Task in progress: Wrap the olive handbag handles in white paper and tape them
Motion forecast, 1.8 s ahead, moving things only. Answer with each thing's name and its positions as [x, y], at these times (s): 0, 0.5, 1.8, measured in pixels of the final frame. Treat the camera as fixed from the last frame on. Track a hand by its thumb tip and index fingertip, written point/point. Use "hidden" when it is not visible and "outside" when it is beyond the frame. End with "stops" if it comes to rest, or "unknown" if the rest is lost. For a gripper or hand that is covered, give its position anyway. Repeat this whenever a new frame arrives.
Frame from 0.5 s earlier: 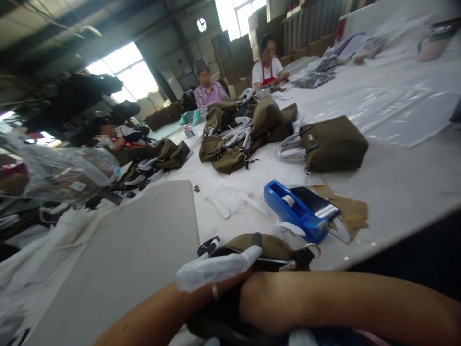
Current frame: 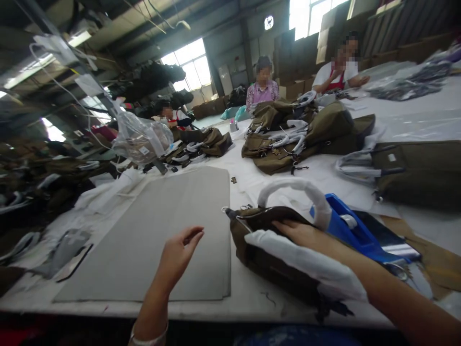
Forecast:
olive handbag with white-wrapped handles: [287, 259] [255, 257] [255, 257]
large grey paper sheet: [162, 234] [162, 234] [174, 265]
left hand: [203, 236]/[205, 233] [207, 253]/[201, 242] [119, 263]/[106, 270]
right hand: [286, 249]/[269, 227] [221, 345]/[209, 329] [214, 238]/[217, 238]

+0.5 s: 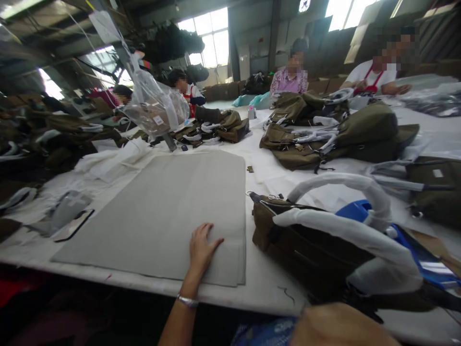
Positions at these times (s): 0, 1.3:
large grey paper sheet: [173, 213] [183, 245]
left hand: [220, 239]/[212, 226] [125, 234]/[109, 238]
right hand: outside/[262, 328] [231, 224]/[232, 225]

